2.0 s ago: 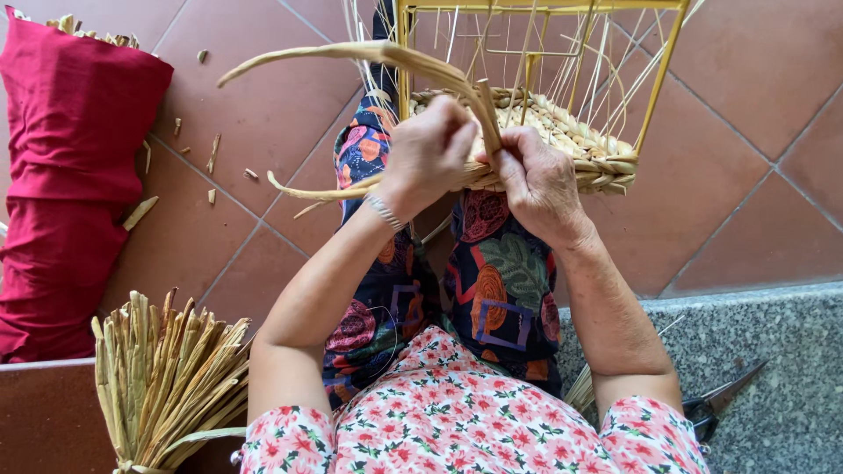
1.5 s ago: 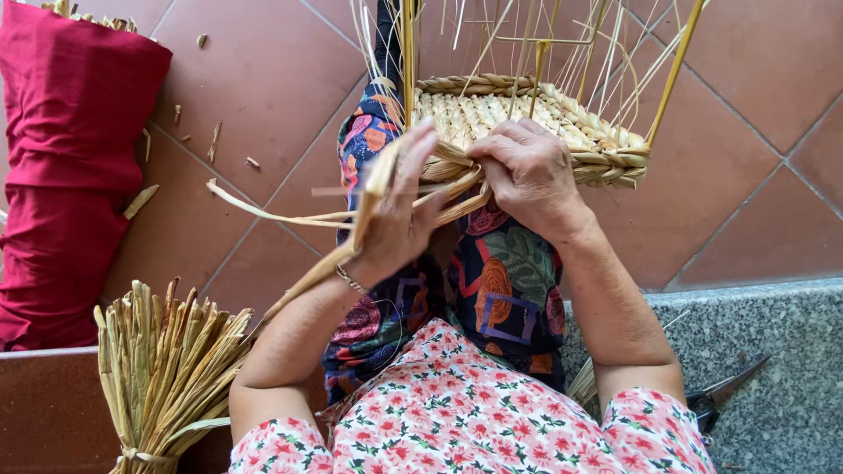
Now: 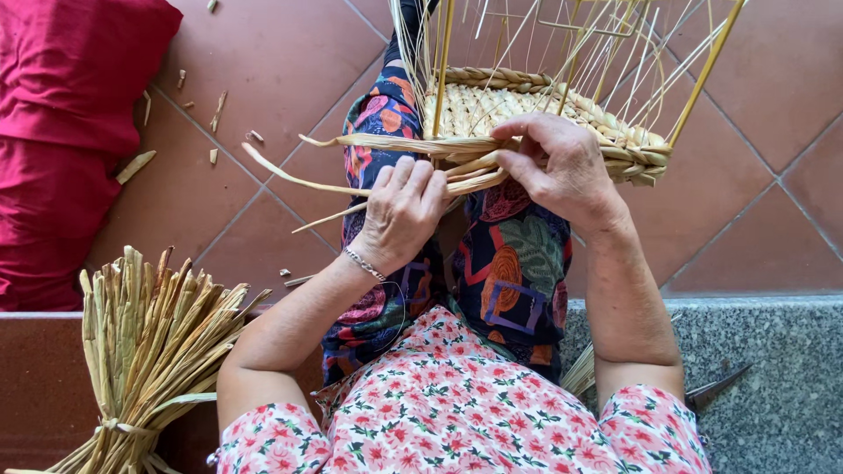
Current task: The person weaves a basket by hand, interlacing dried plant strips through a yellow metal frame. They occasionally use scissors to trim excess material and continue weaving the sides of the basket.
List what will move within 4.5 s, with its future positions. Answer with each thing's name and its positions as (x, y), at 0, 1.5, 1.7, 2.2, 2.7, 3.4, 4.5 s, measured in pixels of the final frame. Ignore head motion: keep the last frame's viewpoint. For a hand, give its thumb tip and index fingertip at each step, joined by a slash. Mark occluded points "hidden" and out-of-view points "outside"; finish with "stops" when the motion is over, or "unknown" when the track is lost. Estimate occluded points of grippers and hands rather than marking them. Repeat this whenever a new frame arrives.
woven basket with yellow metal frame: (551, 90) (570, 85) (571, 87) (572, 89) (574, 91) (567, 95) (568, 81)
dried plant weaving strips: (395, 171) (430, 119) (444, 168) (438, 186) (445, 189) (401, 102) (418, 116)
left hand: (449, 194)/(443, 179) (460, 122)/(463, 130) (467, 168)/(473, 165) (441, 144)/(427, 122) (451, 186)/(426, 157) (418, 126)/(413, 111) (422, 116)/(433, 101)
right hand: (501, 159)/(498, 134) (503, 137)/(499, 124) (495, 135)/(497, 123) (478, 142)/(487, 139) (477, 127)/(514, 93) (460, 150)/(465, 137) (461, 133)/(464, 119)

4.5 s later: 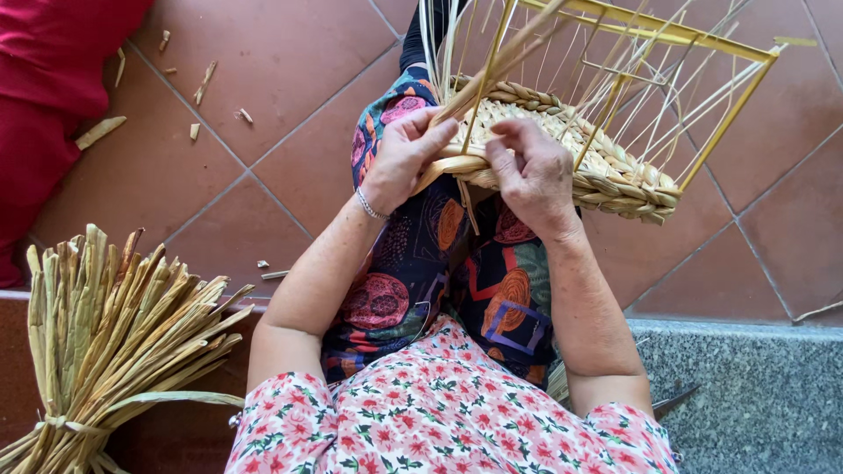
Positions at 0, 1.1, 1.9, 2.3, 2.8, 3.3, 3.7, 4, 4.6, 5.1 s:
woven basket with yellow metal frame: (593, 116) (591, 122) (589, 120) (610, 119) (521, 56) (463, 74) (456, 84) (454, 72) (463, 76) (471, 79)
dried plant weaving strips: (448, 125) (421, 147) (403, 156) (424, 117) (512, 70) (490, 91) (515, 138) (507, 139) (546, 205) (546, 234)
left hand: (449, 126)/(459, 114) (418, 135)/(413, 130) (429, 188)/(419, 179) (443, 112)/(433, 83) (338, 67)/(310, 53) (344, 110)/(318, 76) (457, 154)/(463, 146) (542, 163)/(548, 147) (545, 218)/(560, 203) (536, 235)/(546, 225)
right hand: (490, 147)/(494, 134) (472, 133)/(476, 128) (468, 134)/(471, 130) (480, 148)/(483, 126) (643, 106)/(641, 79) (587, 158)/(595, 135) (570, 159)/(570, 144) (568, 162)/(566, 153) (561, 161)/(563, 157) (562, 167)/(563, 166)

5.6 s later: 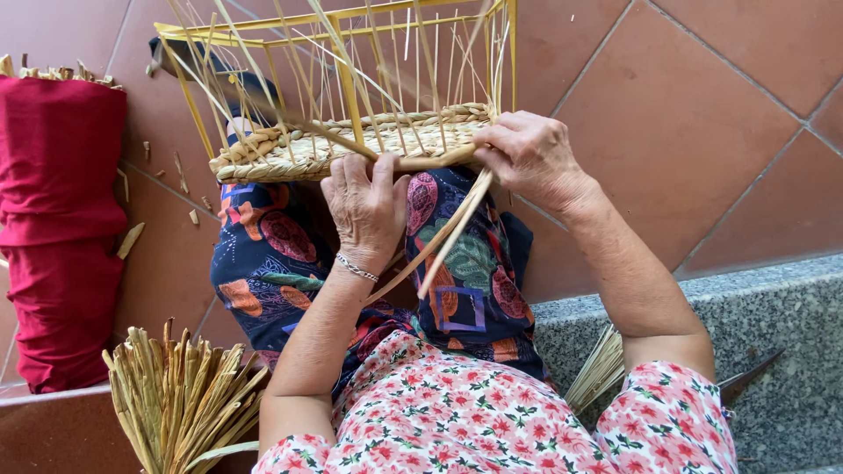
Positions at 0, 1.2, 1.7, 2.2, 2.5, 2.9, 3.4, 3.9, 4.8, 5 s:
woven basket with yellow metal frame: (353, 100) (341, 101) (349, 98) (349, 95) (348, 92) (357, 93) (350, 98) (359, 94) (370, 96) (368, 103)
dried plant weaving strips: (428, 178) (383, 146) (403, 136) (429, 173) (415, 187) (424, 192) (402, 138) (400, 153) (396, 167) (395, 182)
left hand: (404, 180)/(391, 157) (417, 150)/(418, 135) (436, 133)/(454, 138) (421, 153)/(408, 136) (420, 167)/(408, 164) (432, 226)/(450, 181) (440, 118)/(436, 101) (455, 181)/(455, 161) (425, 181)/(405, 166) (413, 180)/(408, 177)
right hand: (482, 152)/(485, 138) (476, 143)/(462, 128) (480, 128)/(474, 120) (468, 140)/(472, 132) (464, 119)/(474, 124) (462, 116)/(457, 103) (465, 132)/(459, 123) (460, 136)/(457, 132) (457, 121)/(450, 107) (452, 147)/(444, 134)

